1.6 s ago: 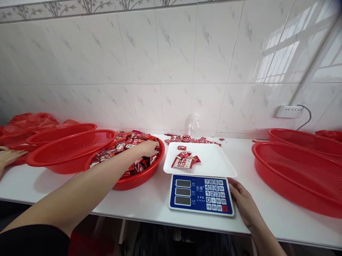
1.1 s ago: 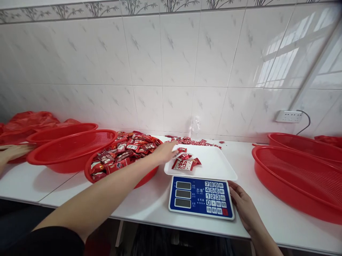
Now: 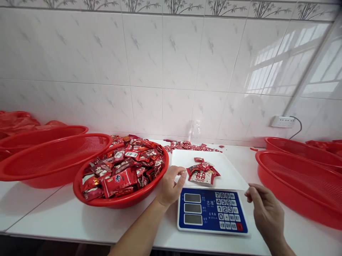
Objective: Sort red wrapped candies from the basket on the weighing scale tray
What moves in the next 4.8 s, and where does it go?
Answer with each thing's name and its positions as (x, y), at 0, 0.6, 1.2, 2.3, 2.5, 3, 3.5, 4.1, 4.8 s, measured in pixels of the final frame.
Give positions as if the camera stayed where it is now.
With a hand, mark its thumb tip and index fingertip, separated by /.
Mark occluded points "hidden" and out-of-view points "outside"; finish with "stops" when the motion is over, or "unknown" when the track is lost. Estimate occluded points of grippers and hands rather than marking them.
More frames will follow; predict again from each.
bunch of red and white wrapped candies: (203, 174) (203, 174) (203, 174) (203, 174) (203, 174) (203, 174) (195, 166) (188, 166) (263, 149)
small dark red wrapped candy: hidden (157, 163) (166, 151) (206, 149) (226, 140) hidden hidden hidden hidden
left hand: (185, 174)/(187, 173) (189, 181)/(191, 183) (187, 177)/(188, 179) (182, 171)/(184, 173) stops
right hand: (249, 186)/(247, 184) (162, 165)/(153, 165) (171, 146)/(167, 148) (201, 150)/(202, 151) (222, 139)/(223, 142) (269, 157)/(276, 153) (194, 178)/(192, 156) (185, 167)/(186, 161) (258, 149)/(261, 148)

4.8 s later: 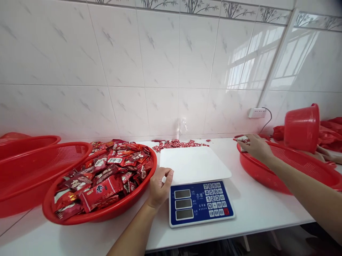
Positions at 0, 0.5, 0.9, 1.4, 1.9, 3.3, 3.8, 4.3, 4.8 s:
left hand: (172, 172)/(173, 175) (172, 174)/(174, 177) (180, 180)/(183, 177) (142, 166)/(143, 155) unknown
right hand: (238, 141)/(241, 140) (237, 150)/(237, 145) (191, 182)/(178, 164) (208, 193)/(190, 173) (211, 177)/(197, 157) (207, 172)/(193, 156) (205, 174)/(192, 158) stops

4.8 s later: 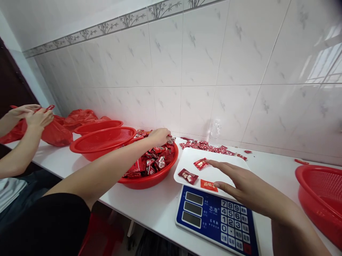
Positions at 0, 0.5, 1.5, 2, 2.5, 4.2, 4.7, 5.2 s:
bunch of red wrapped candies: (198, 175) (198, 175) (209, 169) (203, 164) (198, 154) (215, 149) (220, 149) (203, 150)
left hand: (170, 139)/(169, 140) (205, 160)/(202, 154) (222, 182)/(215, 158) (212, 163)/(209, 155) (202, 148)/(202, 143) (209, 134)/(207, 137) (209, 129)/(220, 143) (207, 139)/(204, 138)
right hand: (216, 183)/(207, 161) (218, 181)/(210, 166) (224, 167)/(218, 156) (224, 168)/(217, 155) (224, 168)/(217, 155) (222, 157)/(220, 160) (221, 146)/(221, 145) (216, 156)/(214, 146)

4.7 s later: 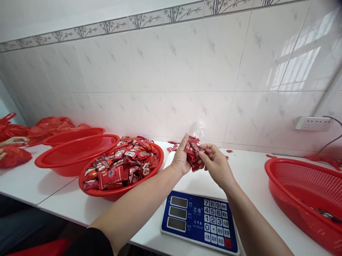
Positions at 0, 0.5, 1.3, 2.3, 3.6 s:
bunch of red wrapped candies: (194, 154) (180, 155) (96, 144) hidden hidden
left hand: (189, 135)/(199, 147) (186, 144)/(184, 143) (101, 145)/(101, 135) (169, 154)/(172, 144) (149, 172)/(159, 161)
right hand: (199, 150)/(201, 149) (195, 160)/(194, 150) (196, 166)/(197, 160) (240, 134)/(229, 141) (201, 172)/(194, 159)

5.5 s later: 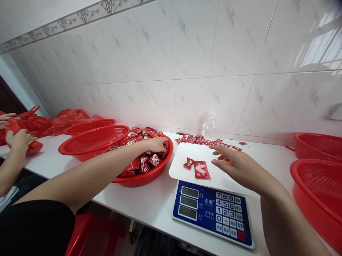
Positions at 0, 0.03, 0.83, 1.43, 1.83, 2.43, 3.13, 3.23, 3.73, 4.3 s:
red and gold candy packet: (227, 162) (227, 162) (227, 162) (227, 162) (227, 162) (228, 165) (214, 169) stops
bunch of small red wrapped candies: hidden hidden hidden hidden (192, 157) (189, 169) (189, 169) (189, 169) (189, 169) (193, 171)
dark red wrapped candy: hidden hidden hidden hidden hidden hidden (166, 152) (167, 152) (168, 137) (199, 162)
right hand: (214, 159)/(209, 149) (214, 159)/(208, 149) (229, 146)/(244, 121) (230, 146)/(228, 135) (231, 147)/(228, 137) (225, 157)/(221, 150) (214, 163)/(208, 153) (213, 163)/(207, 153) (215, 163)/(208, 152) (216, 163)/(209, 150)

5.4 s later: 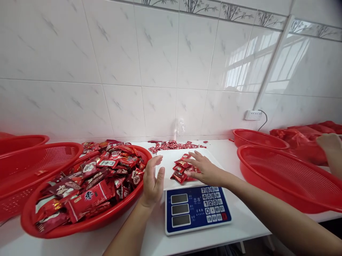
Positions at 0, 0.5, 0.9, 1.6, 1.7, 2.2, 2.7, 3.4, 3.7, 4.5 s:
pinkish-red square candy packet: (190, 173) (184, 172) (185, 169) (235, 180) (235, 180) (233, 181) hidden hidden hidden hidden
bunch of small red wrapped candies: (179, 173) (175, 170) (173, 170) (174, 169) (174, 169) (174, 169) (174, 169) (174, 169) (171, 174) (172, 173)
left hand: (162, 169)/(161, 158) (162, 169)/(161, 158) (162, 168)/(162, 158) (172, 170)/(175, 165) (173, 170)/(176, 166) (171, 169)/(174, 166) (169, 169)/(173, 168) (162, 169)/(160, 155) stops
right hand: (186, 175)/(182, 161) (176, 178)/(176, 160) (180, 175)/(177, 163) (247, 153)/(241, 148) (260, 155)/(254, 149) (239, 181)/(230, 173) (240, 186)/(230, 179) (194, 161)/(194, 151) (167, 167)/(170, 156) (168, 172)/(172, 168)

